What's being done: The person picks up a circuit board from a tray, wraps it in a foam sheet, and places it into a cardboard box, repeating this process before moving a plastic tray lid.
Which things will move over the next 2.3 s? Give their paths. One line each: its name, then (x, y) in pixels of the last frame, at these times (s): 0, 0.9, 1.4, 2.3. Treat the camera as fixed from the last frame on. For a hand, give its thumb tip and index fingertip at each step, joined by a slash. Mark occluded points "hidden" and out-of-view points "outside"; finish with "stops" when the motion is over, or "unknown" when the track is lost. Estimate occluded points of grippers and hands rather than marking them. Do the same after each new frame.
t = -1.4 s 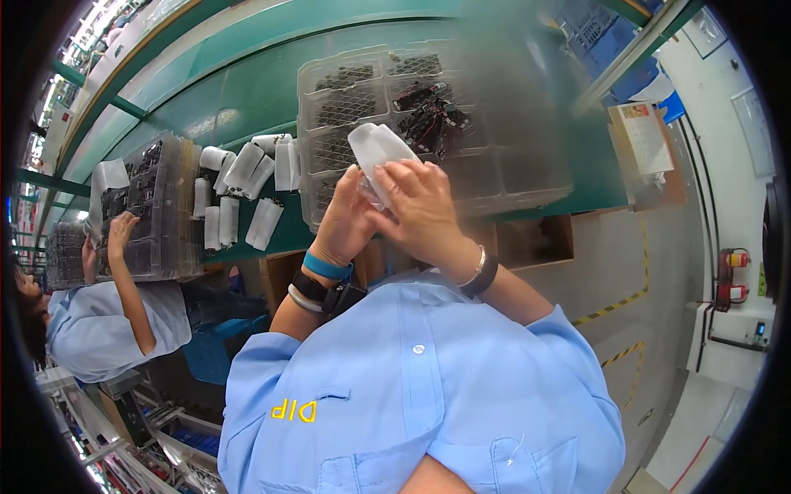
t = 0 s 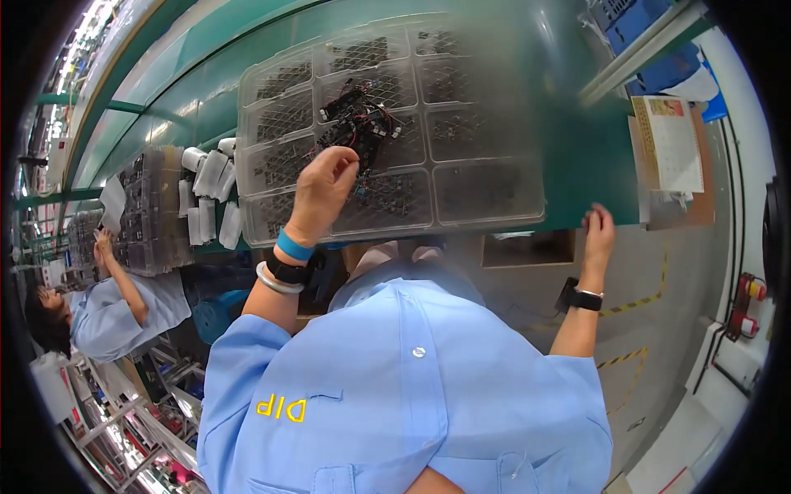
bunch of wired circuit boards: (358, 126) (364, 141) (364, 140) (356, 146)
narrow black circuit board: hidden (470, 42) (467, 49) (453, 38)
narrow black circuit board: hidden (410, 58) (408, 68) (404, 83)
left hand: (354, 166)/(353, 156) (347, 164)/(347, 139) (342, 151)/(339, 124) (345, 184)/(345, 158)
right hand: (594, 211)/(591, 204) (491, 48)/(497, 41) (493, 56)/(494, 44) (480, 47)/(479, 40)

